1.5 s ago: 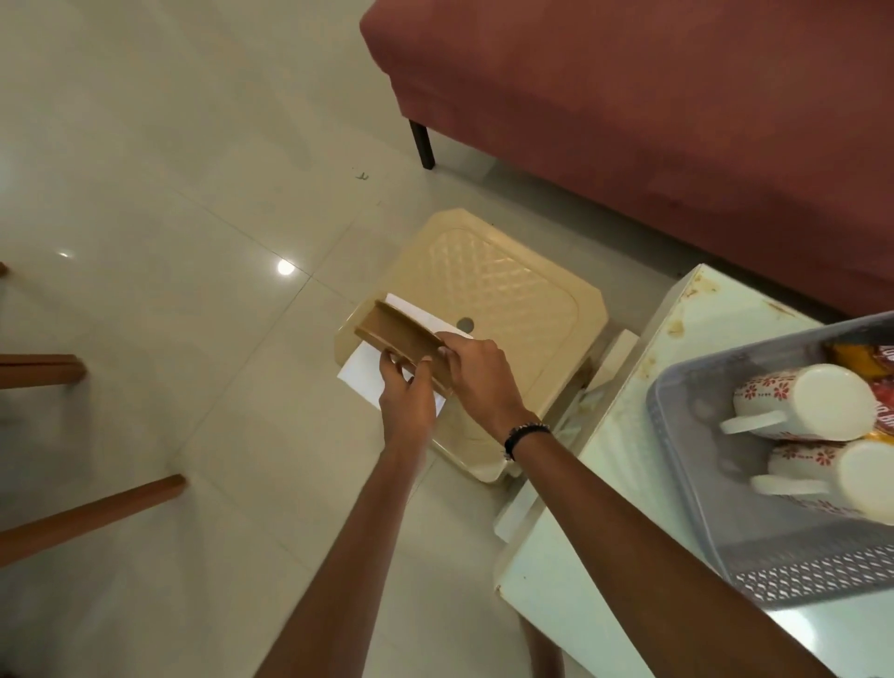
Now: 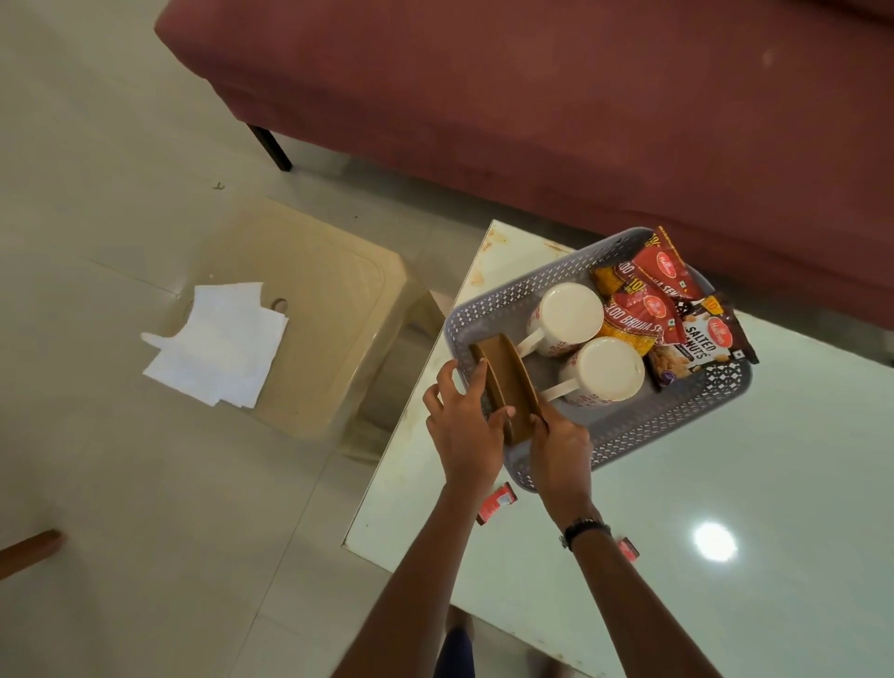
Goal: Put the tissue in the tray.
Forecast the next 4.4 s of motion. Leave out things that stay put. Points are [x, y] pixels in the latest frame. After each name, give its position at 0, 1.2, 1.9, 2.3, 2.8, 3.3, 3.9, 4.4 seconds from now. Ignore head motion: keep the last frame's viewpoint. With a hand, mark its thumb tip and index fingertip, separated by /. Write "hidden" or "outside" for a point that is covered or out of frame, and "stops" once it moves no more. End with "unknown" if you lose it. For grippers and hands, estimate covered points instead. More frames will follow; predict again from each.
white tissues: [219, 344] [232, 341] [236, 351] [296, 378] [446, 395] [535, 432] [544, 428] [538, 439]
left hand: [512, 399]/[479, 355] [188, 388]/[178, 374] [218, 385]/[208, 388] [274, 386]/[272, 374] [404, 378]/[415, 382] [539, 434]/[516, 427] [590, 477]/[498, 414] [473, 410]/[492, 412]
right hand: [527, 417]/[532, 398] [238, 360]/[210, 349] [258, 338]/[259, 310] [286, 369]/[304, 358] [461, 382]/[462, 385] [546, 395]/[551, 383] [569, 394]/[589, 379] [555, 416]/[561, 409]

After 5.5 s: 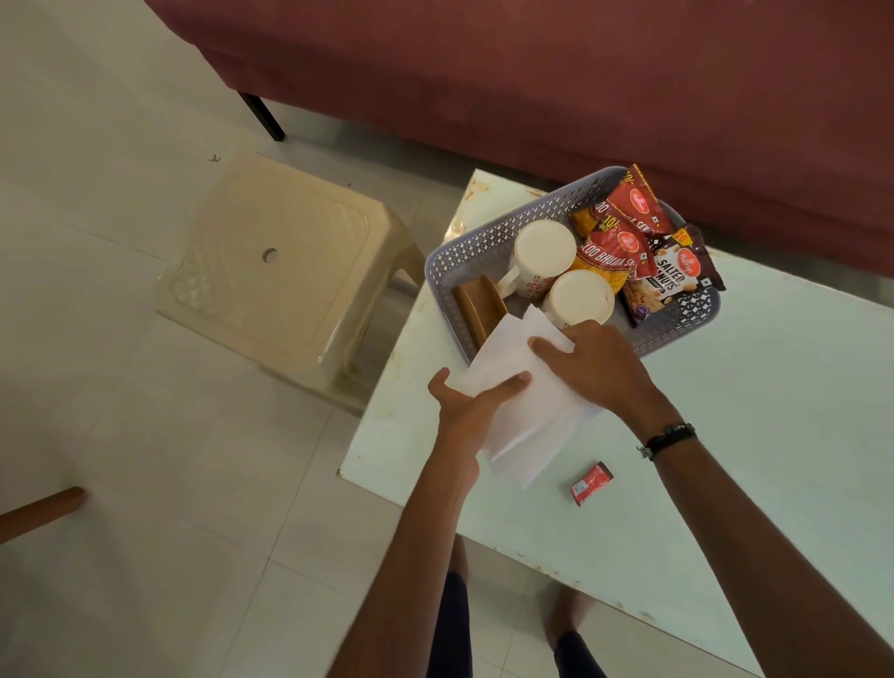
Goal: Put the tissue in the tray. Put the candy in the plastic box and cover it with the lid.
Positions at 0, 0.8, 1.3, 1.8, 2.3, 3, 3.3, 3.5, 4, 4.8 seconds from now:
wooden tissue holder: [481, 309] [481, 309] [481, 309] [481, 309] [481, 309] [596, 315] [721, 368] [739, 395] [689, 407] [677, 397]
white tissues: [522, 396] [484, 307] [484, 309] [494, 324] [494, 324] [591, 309] [723, 363] [751, 391] [700, 403] [690, 398]
gray plastic tray: [573, 284] [573, 284] [573, 284] [573, 284] [563, 301] [678, 304] [811, 375] [835, 414] [785, 431] [789, 438]
salted peanuts packet: [673, 273] [673, 273] [673, 273] [673, 273] [673, 273] [816, 326] outside outside [893, 501] [881, 507]
left hand: [521, 372]/[455, 371] [484, 302]/[430, 268] [487, 310]/[439, 282] [466, 303]/[444, 295] [465, 333]/[463, 333] [532, 304]/[541, 297] [661, 341]/[661, 330] [689, 365]/[689, 353] [653, 381]/[643, 371] [656, 375]/[645, 362]
right hand: [534, 333]/[555, 360] [500, 296]/[508, 291] [498, 318]/[510, 316] [565, 291]/[564, 297] [697, 225]/[683, 248] [879, 274]/[873, 285] outside outside outside outside

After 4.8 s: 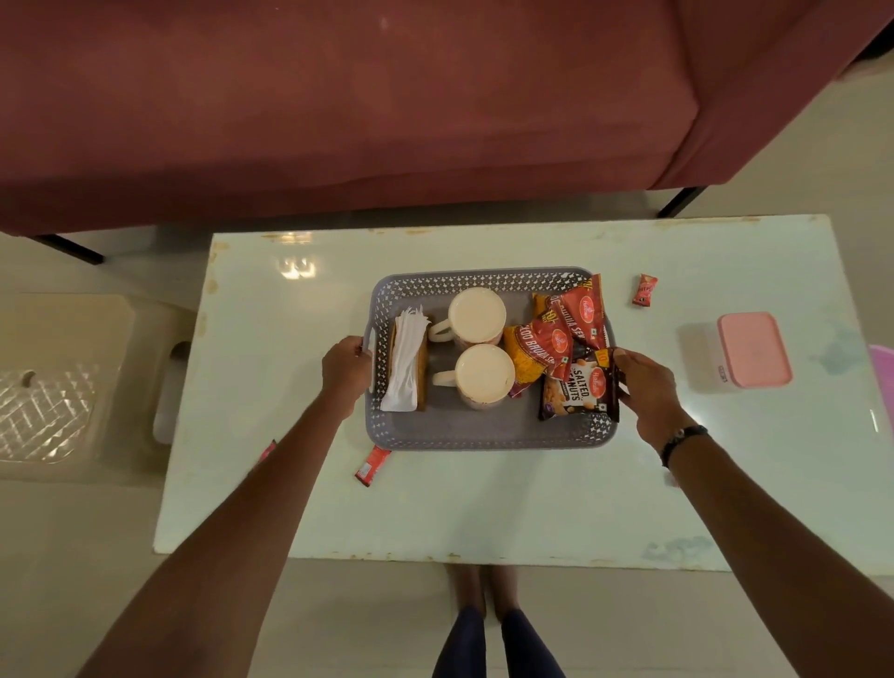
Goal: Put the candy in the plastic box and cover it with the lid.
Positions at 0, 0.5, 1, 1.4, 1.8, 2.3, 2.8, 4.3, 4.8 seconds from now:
pink lid: [754, 350] [754, 350] [743, 344] [730, 352] [729, 354] [736, 354] [752, 368] stops
clear plastic box: [726, 354] [726, 354] [716, 353] [708, 353] [678, 358] [669, 360] [647, 375] [672, 373] [666, 365]
small red wrapped candy: [644, 289] [644, 289] [644, 289] [644, 289] [644, 289] [644, 289] [644, 289] [634, 298] [671, 327]
left hand: [365, 352]/[366, 344] [577, 319]/[581, 304] [708, 349]/[689, 340] [695, 318]/[711, 340] [656, 327]/[676, 338] [661, 351]/[640, 341] [651, 372]/[630, 351] [658, 385]/[649, 351] [666, 390]/[653, 355]
right hand: [617, 352]/[602, 352] [720, 354]/[763, 336] [728, 361]/[778, 325] [722, 352]/[753, 325] [742, 351]/[734, 323] [746, 352]/[724, 347] [768, 372]/[762, 365] [649, 304]/[635, 283] [687, 338]/[679, 319]

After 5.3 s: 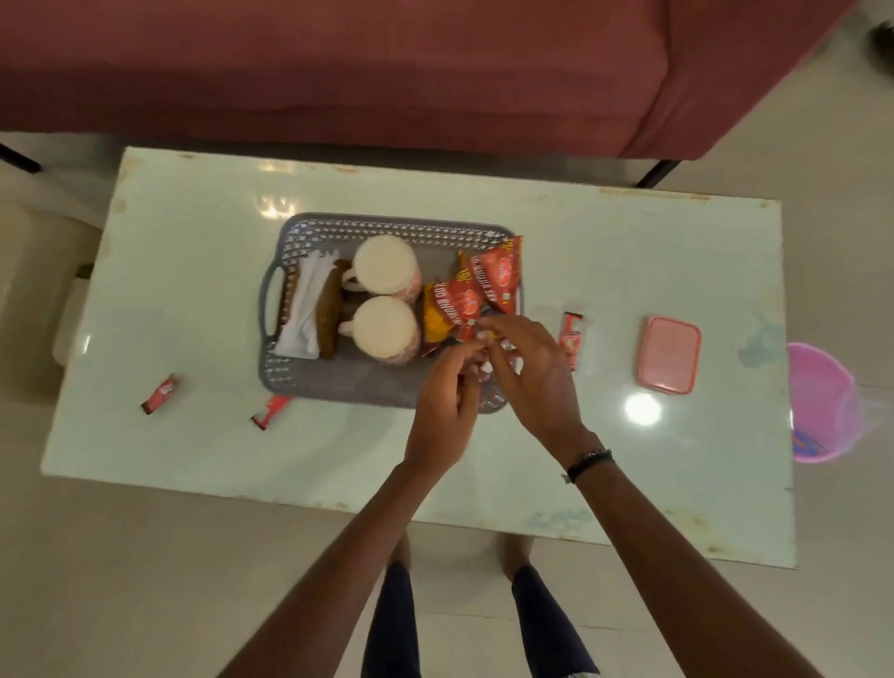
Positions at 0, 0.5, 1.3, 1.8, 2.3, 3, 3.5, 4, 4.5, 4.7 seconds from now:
small red wrapped candy: [159, 394] [159, 394] [159, 394] [159, 394] [159, 394] [163, 394] [174, 359] [431, 290] [593, 336] [593, 336]
small red wrapped candy: [271, 411] [269, 404] [329, 365] [581, 348] [568, 344] [568, 344] [568, 344] [568, 344] hidden hidden
left hand: [479, 365]/[485, 344] [249, 412]/[247, 400] [323, 368]/[322, 362] [417, 335]/[423, 333] [378, 346]/[383, 335] [162, 397]/[153, 382] [171, 358]/[168, 353] [409, 310]/[406, 290] [576, 336]/[578, 304] [575, 345]/[566, 305]
right hand: [489, 342]/[488, 318] [285, 380]/[272, 369] [329, 375]/[334, 361] [576, 340]/[586, 347] [466, 321]/[472, 308] [190, 392]/[176, 382] [164, 356]/[177, 343] [436, 292]/[437, 278] [635, 328]/[659, 307] [632, 359]/[683, 335]

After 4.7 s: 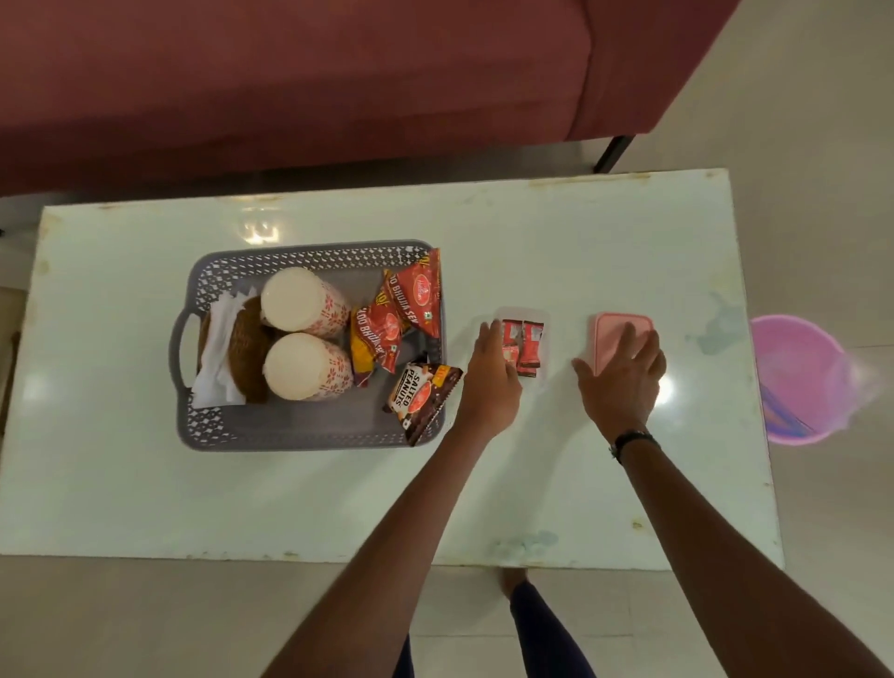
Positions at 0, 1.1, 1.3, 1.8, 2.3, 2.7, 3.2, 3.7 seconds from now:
pink lid: [623, 348] [524, 345] [526, 345] [526, 339] [527, 344] [525, 346] [522, 342] [498, 340]
left hand: [507, 358]/[496, 315] [499, 353]/[489, 326] [495, 354]/[491, 346] [503, 350]/[492, 350] [492, 360]/[490, 347] [490, 370]/[494, 359] [486, 323]/[488, 307] [520, 382]/[510, 331]
right hand: [579, 362]/[631, 330] [557, 358]/[556, 339] [550, 360]/[552, 349] [556, 347]/[552, 357] [552, 359]/[559, 346] [556, 367]/[557, 359] [548, 320]/[549, 308] [521, 347]/[524, 324]

